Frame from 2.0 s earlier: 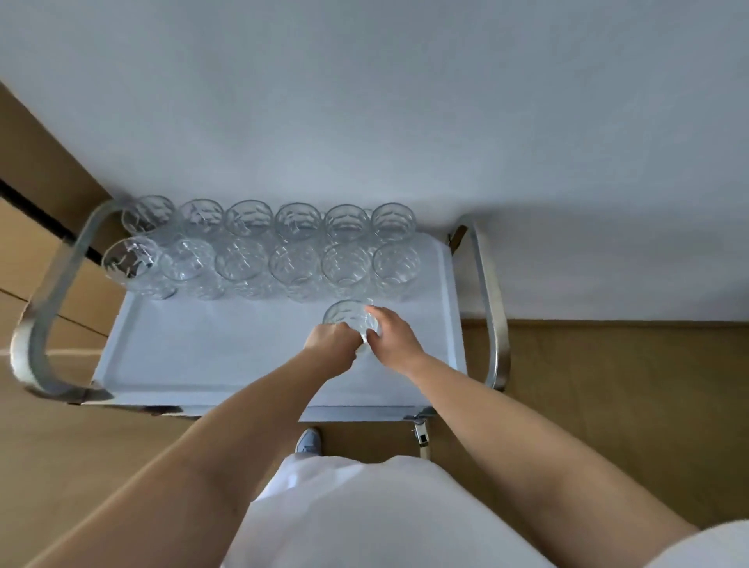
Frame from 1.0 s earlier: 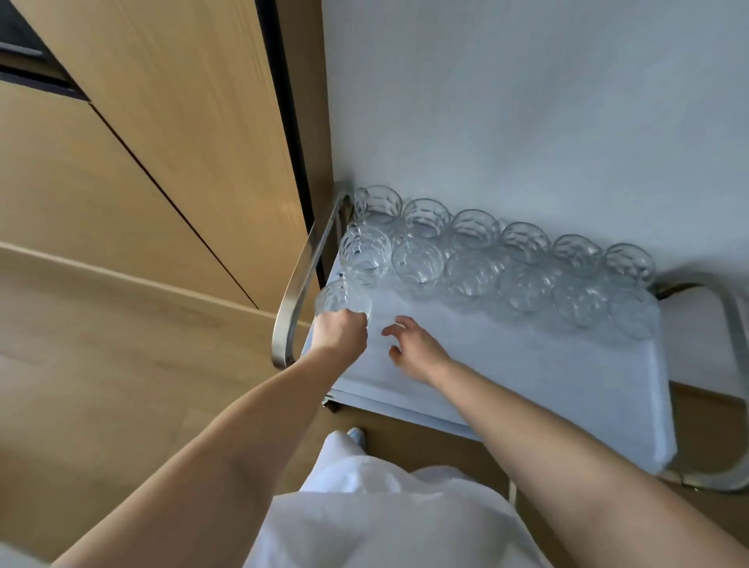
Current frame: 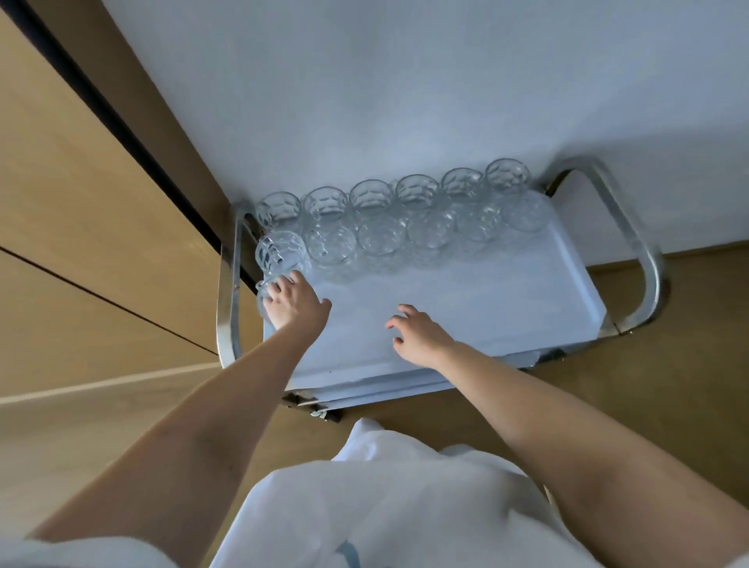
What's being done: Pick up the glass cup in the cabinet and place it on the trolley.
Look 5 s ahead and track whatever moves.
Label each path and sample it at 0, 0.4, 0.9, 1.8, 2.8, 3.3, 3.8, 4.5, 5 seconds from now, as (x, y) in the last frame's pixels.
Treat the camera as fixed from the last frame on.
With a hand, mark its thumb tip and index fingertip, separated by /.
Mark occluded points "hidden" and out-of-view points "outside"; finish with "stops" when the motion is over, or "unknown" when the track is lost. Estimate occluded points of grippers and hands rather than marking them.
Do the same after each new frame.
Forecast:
left hand: (323, 301)/(292, 283) (480, 353)/(479, 349) outside outside unknown
right hand: (396, 334)/(388, 322) (541, 369)/(528, 349) outside unknown

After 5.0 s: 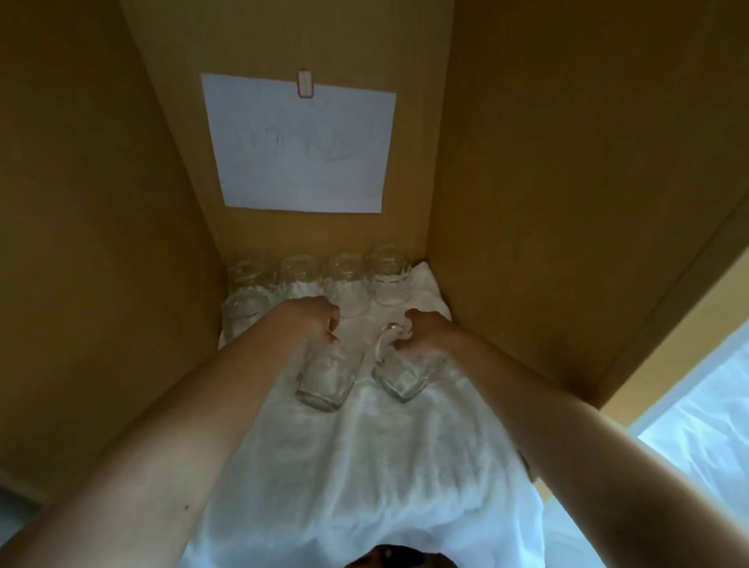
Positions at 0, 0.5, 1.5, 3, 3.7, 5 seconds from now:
clear glass mug: (328, 375) (326, 359) (332, 372) outside outside hidden
clear glass mug: (406, 365) (415, 355) (403, 353) outside hidden hidden
left hand: (338, 340)/(329, 327) (342, 351)/(341, 352) (323, 395)/(327, 397) outside unknown
right hand: (389, 347)/(407, 312) (388, 321)/(400, 286) (395, 386)/(394, 374) outside unknown

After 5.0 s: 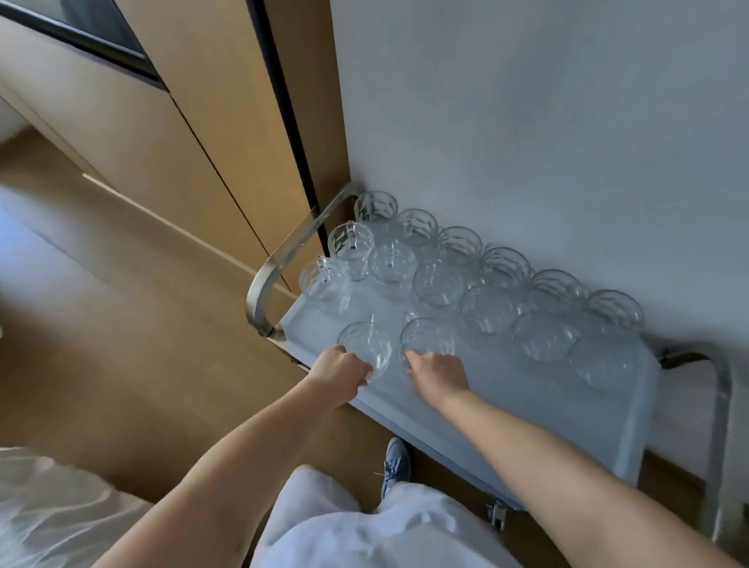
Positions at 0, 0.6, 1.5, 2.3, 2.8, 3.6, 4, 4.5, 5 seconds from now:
clear glass mug: (364, 349) (364, 308) (366, 301) hidden hidden hidden hidden hidden hidden
clear glass mug: (427, 344) (411, 324) (406, 327) (406, 327) hidden hidden hidden hidden hidden
left hand: (355, 369)/(366, 367) (374, 330)/(368, 325) (362, 322)/(365, 316) outside outside unknown
right hand: (414, 363)/(414, 357) (399, 364)/(395, 343) (397, 397)/(410, 364) outside outside unknown

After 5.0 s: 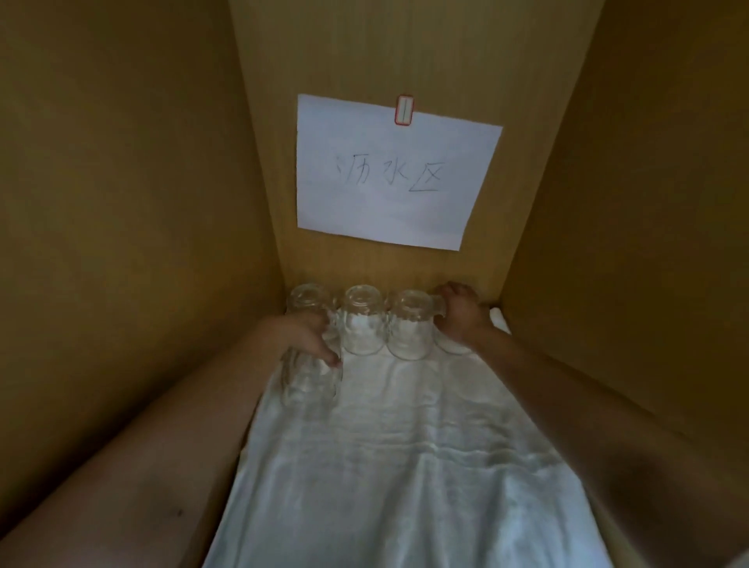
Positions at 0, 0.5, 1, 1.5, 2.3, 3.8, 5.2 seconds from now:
clear glass mug: (311, 375) (418, 387) (417, 393) (413, 399) (349, 465) (375, 419) (394, 532)
clear glass mug: (456, 326) (458, 326) (469, 332) (486, 378) (454, 428) (457, 415) (516, 504)
left hand: (344, 359)/(333, 317) (439, 386)/(437, 338) (437, 404)/(447, 358) (426, 431)/(429, 374) (349, 437)/(337, 409) (378, 441)/(377, 412) (402, 544)/(392, 549)
right hand: (434, 315)/(436, 290) (452, 325)/(446, 285) (454, 344)/(476, 305) (460, 401)/(520, 365) (444, 475)/(452, 382) (423, 407)/(427, 407) outside

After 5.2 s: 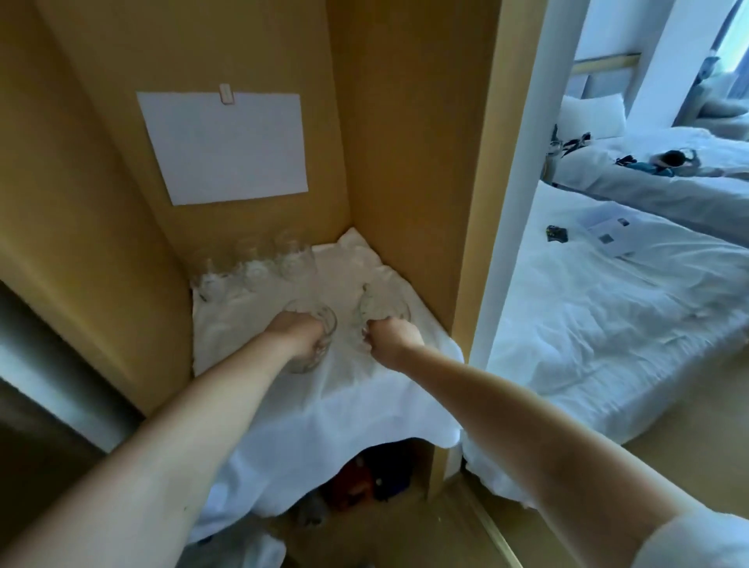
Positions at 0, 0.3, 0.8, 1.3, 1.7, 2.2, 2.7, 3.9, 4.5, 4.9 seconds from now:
clear glass mug: (308, 335) (390, 411) (713, 541) outside outside outside outside outside hidden hidden
clear glass mug: (384, 316) (471, 419) outside outside outside outside outside outside hidden hidden
left hand: (317, 344)/(313, 351) (405, 433)/(403, 416) (722, 563)/(706, 554) outside outside outside outside outside outside outside
right hand: (372, 338)/(371, 337) (470, 428)/(462, 427) outside outside outside outside outside outside outside outside

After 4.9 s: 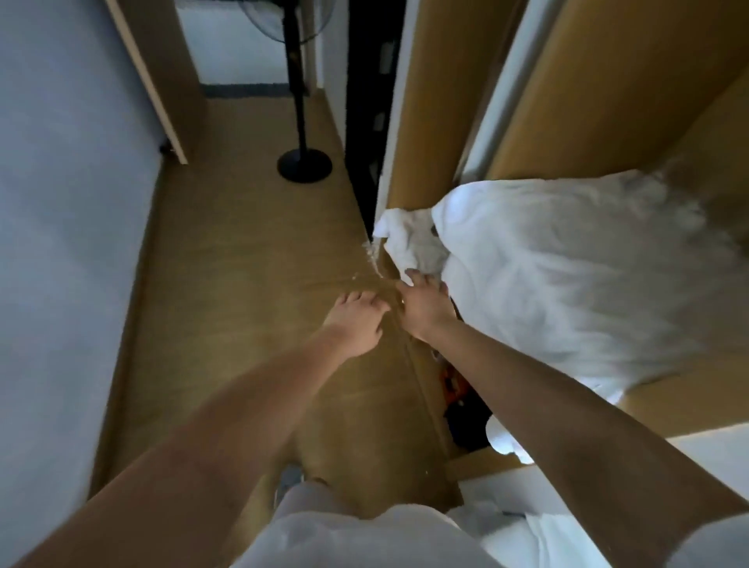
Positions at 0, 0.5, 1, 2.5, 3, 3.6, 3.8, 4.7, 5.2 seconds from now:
clear glass mug: hidden (695, 211) (695, 211) (702, 205) (686, 212) (668, 216) (668, 213) (638, 216) (672, 214)
clear glass mug: hidden (731, 242) (731, 242) (728, 248) (739, 243) (713, 252) (688, 264) (676, 271) (737, 260)
left hand: (378, 324)/(386, 302) (460, 216)/(474, 214) (603, 235)/(629, 233) (714, 222)/(740, 198) (672, 234)/(703, 212) (642, 245)/(667, 228) (672, 215)/(699, 206) (646, 207)/(650, 217) (654, 202)/(659, 216)
right hand: (399, 304)/(390, 278) (497, 243)/(504, 225) (645, 249)/(672, 238) (720, 221)/outside (705, 227)/outside (695, 252)/(693, 259) (719, 257)/(746, 257) (719, 234)/(710, 255) outside

